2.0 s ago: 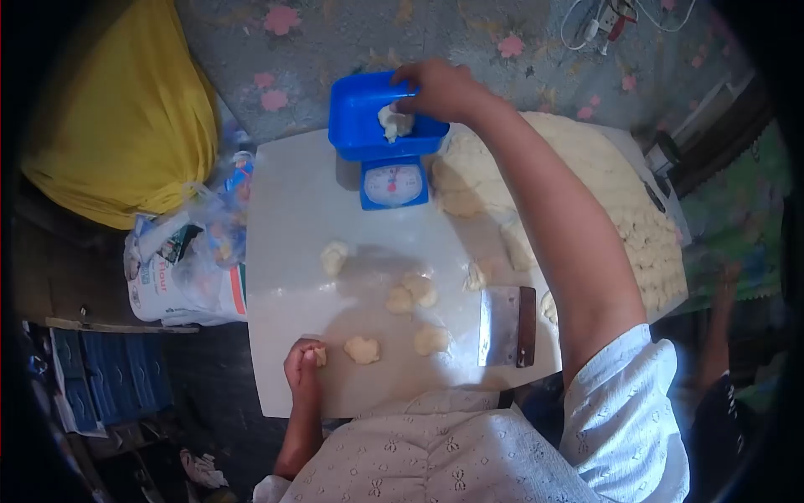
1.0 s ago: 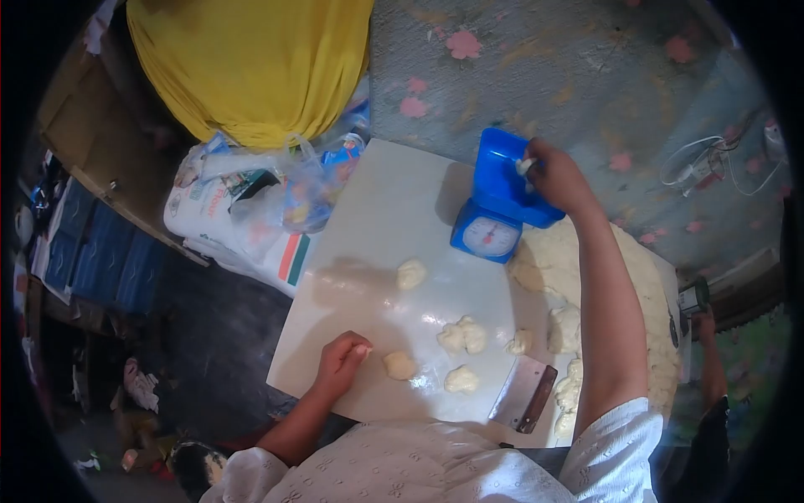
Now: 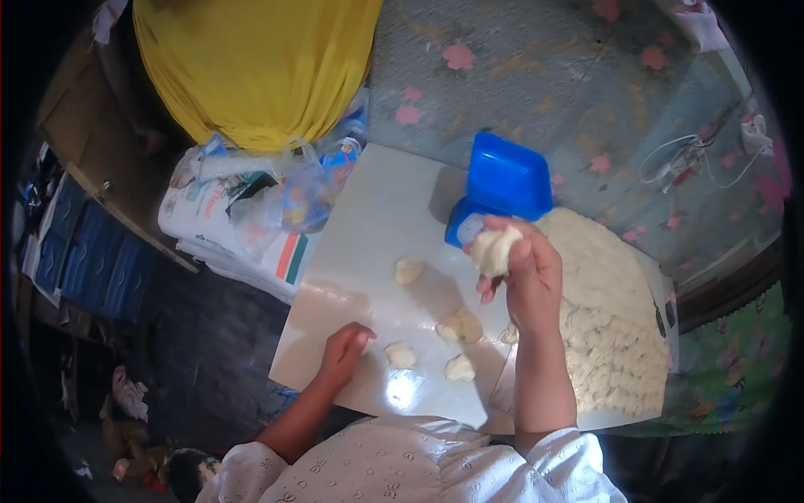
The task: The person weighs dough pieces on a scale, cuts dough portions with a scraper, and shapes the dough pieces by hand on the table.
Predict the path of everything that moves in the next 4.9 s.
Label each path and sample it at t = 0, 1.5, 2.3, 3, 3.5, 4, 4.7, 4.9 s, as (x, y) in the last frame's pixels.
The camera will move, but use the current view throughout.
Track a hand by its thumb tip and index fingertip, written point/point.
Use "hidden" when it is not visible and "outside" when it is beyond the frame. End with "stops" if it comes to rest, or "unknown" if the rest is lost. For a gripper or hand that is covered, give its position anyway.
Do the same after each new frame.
lumpy dough piece: (494, 249) (389, 235) stops
pale dough piece: (509, 334) (548, 283) (540, 349) (488, 408) (500, 403) (503, 396) stops
small round dough piece: hidden (353, 329) (365, 319) stops
left hand: (363, 336)/(371, 340) (362, 339)/(366, 313) (373, 348)/(378, 325) (393, 374)/(388, 347) (411, 405)/(414, 375) (422, 398)/(430, 365) (424, 394)/(426, 358) (424, 393)/(424, 357)
right hand: (506, 244)/(483, 222) (566, 283)/(563, 267) (535, 370)/(545, 331) (482, 420)/(485, 392) (504, 413)/(499, 385) stops

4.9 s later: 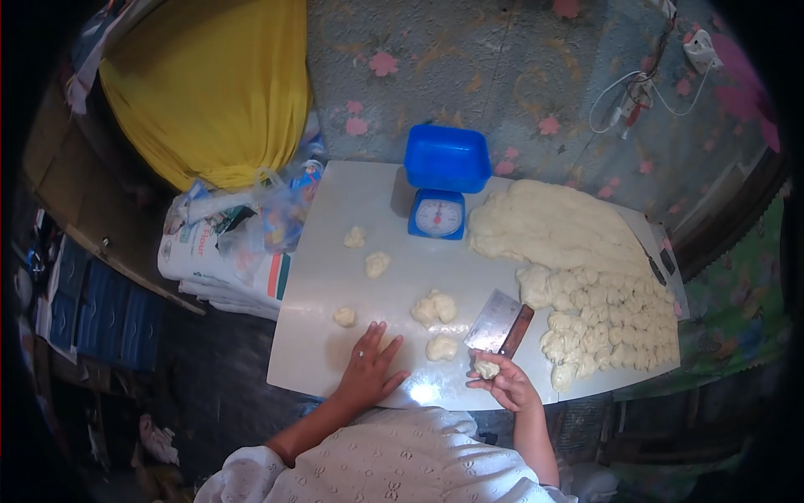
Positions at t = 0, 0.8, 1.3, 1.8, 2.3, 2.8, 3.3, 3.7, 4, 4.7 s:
metal dough scraper with wooden handle: (499, 326) (499, 326) (499, 326) (499, 326) (499, 326) (499, 326) (499, 326) (499, 326) (500, 328) (494, 365)
pale dough piece: (486, 368) (481, 371) (510, 293) (459, 148) (448, 163) stops
left hand: (407, 375)/(399, 339) (406, 379)/(399, 341) (402, 378)/(395, 340) (400, 374)/(391, 335) (400, 375)/(393, 341) (399, 373)/(393, 336) (395, 367)/(390, 334) (372, 369)/(376, 342) (423, 376)/(429, 357) (429, 364)/(432, 351)
right hand: (496, 381)/(486, 355) (489, 385)/(486, 348) (511, 297)/(509, 269) (463, 154)/(455, 133) (459, 163)/(438, 145) (502, 189)/(490, 157) (487, 348)/(481, 327) (479, 355)/(479, 339) (502, 344)/(524, 323) (515, 368)/(524, 353)

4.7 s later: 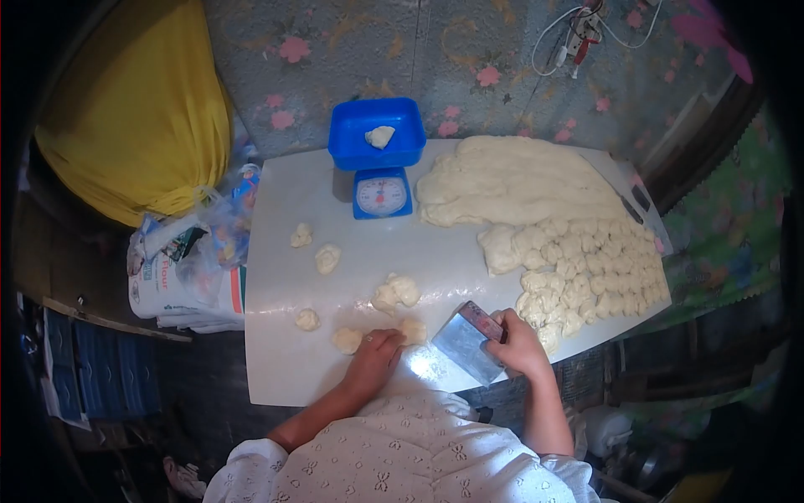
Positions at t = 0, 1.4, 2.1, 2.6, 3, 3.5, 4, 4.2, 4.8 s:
metal dough scraper with wooden handle: (470, 341) (488, 258) (458, 316) (477, 305) stops
small dough scrap: hidden (481, 279) (427, 337) (377, 190) (385, 127) hidden hidden hidden hidden
left hand: (401, 352)/(401, 339) (407, 357)/(406, 338) (427, 352)/(429, 338) (369, 192)/(371, 175) (384, 120)/(382, 116) (375, 121)/(375, 99) (376, 119)/(368, 101) (378, 120)/(372, 106) (389, 141)/(375, 129)
right hand: (492, 341)/(499, 323) (499, 273)/(507, 254) (465, 335)/(476, 307) (481, 315)/(491, 297) stops

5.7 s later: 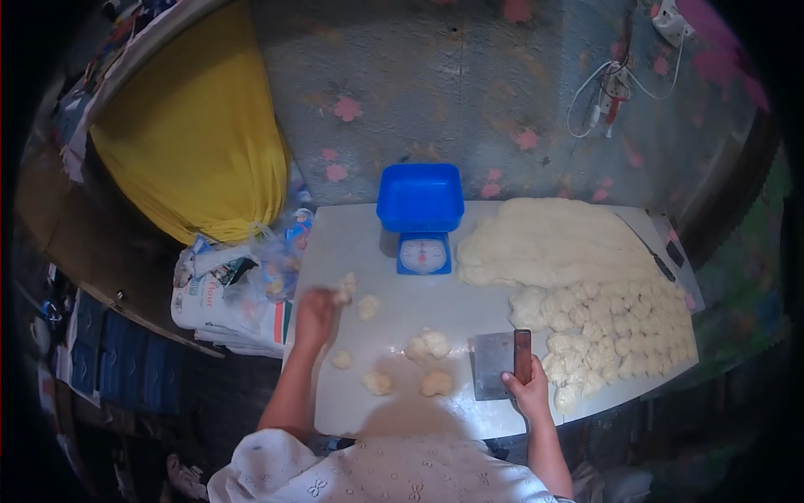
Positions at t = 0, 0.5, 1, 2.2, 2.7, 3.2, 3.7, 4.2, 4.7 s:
metal dough scraper with wooden handle: (501, 365) (503, 365) (502, 364) (501, 364) (501, 365) (501, 363) (432, 379) (400, 371) (376, 367)
small round dough piece: (342, 360) (342, 360) (342, 360) (342, 360) (342, 360) (343, 359) (401, 382) (393, 388) (393, 387)
oval dough piece: (378, 382) (378, 382) (378, 382) (417, 201) stops
left hand: (331, 302)/(331, 292) (340, 313)/(340, 303) (353, 365)/(347, 338) (423, 192)/(428, 180) (431, 199)/(431, 180) (342, 369)/(348, 351) (401, 402)/(402, 377) (395, 396)/(391, 380) (389, 404)/(387, 394)
right hand: (504, 377)/(517, 357) (505, 375)/(518, 358) (505, 374)/(519, 356) (505, 376)/(518, 356) (505, 375)/(518, 357) (505, 374)/(517, 355) (447, 392)/(459, 360) (414, 389)/(422, 352) (390, 393)/(385, 350)

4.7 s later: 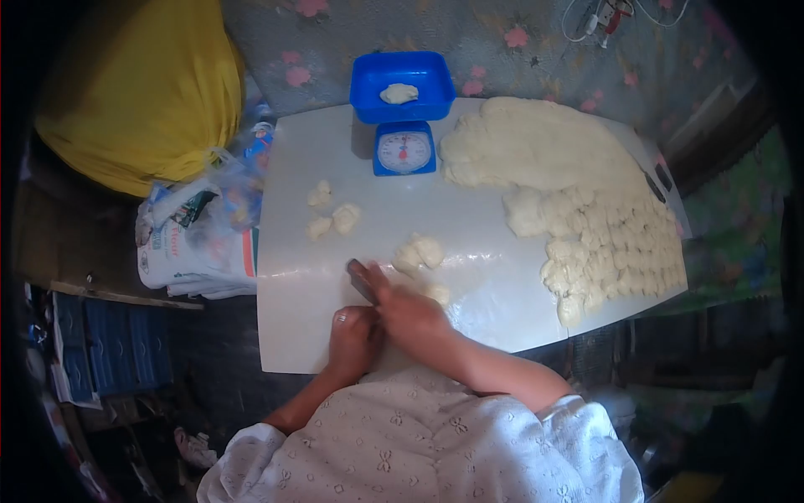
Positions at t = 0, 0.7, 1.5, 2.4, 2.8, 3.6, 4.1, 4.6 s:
metal dough scraper with wooden handle: (364, 287) (513, 262) (512, 265) (512, 264) (511, 265) (511, 265) (356, 265) (307, 255)
oval dough piece: (398, 93) (398, 93) (398, 93) (403, 95) (402, 97) (358, 219) (342, 287) hidden
left hand: (382, 328)/(379, 317) (343, 155)/(337, 154) (401, 69)/(401, 56) (400, 97)/(407, 77) (399, 99)/(406, 81) (364, 234)/(372, 196) (343, 297)/(339, 282) (341, 305)/(335, 289)
right hand: (383, 316)/(372, 264) (519, 269)/(539, 243) (518, 276)/(537, 247) (518, 275)/(538, 247) (518, 275)/(536, 248) (519, 276)/(537, 248) (375, 277)/(374, 225) (326, 277)/(315, 233)

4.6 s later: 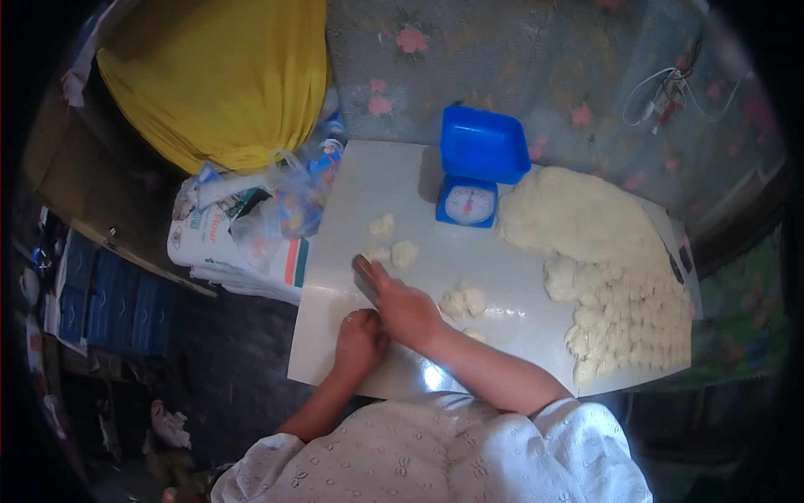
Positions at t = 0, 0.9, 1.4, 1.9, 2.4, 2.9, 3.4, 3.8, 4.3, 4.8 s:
metal dough scraper with wooden handle: (367, 280) (524, 317) (534, 336) (538, 339) (525, 337) stops
flattened dough piece: (475, 336) (475, 336) (475, 336) (475, 336) (491, 282) (484, 151) stops
tiny dough scrap: hidden (387, 315) (387, 315) (387, 315) (387, 315) (387, 315) (387, 315) (387, 315) (387, 315) (403, 269)
left hand: (384, 333)/(382, 317) (359, 270)/(330, 243) (354, 350)/(358, 326) (430, 330)/(429, 303) (481, 285)/(489, 263) (493, 144)/(494, 128) (513, 135)/(492, 119) (482, 201)/(470, 182) (445, 255)/(449, 243) (394, 273)/(399, 260)
right hand: (381, 305)/(379, 262) (535, 327)/(551, 293) (544, 345)/(560, 314) (547, 347)/(563, 320) (535, 347)/(551, 320) stops

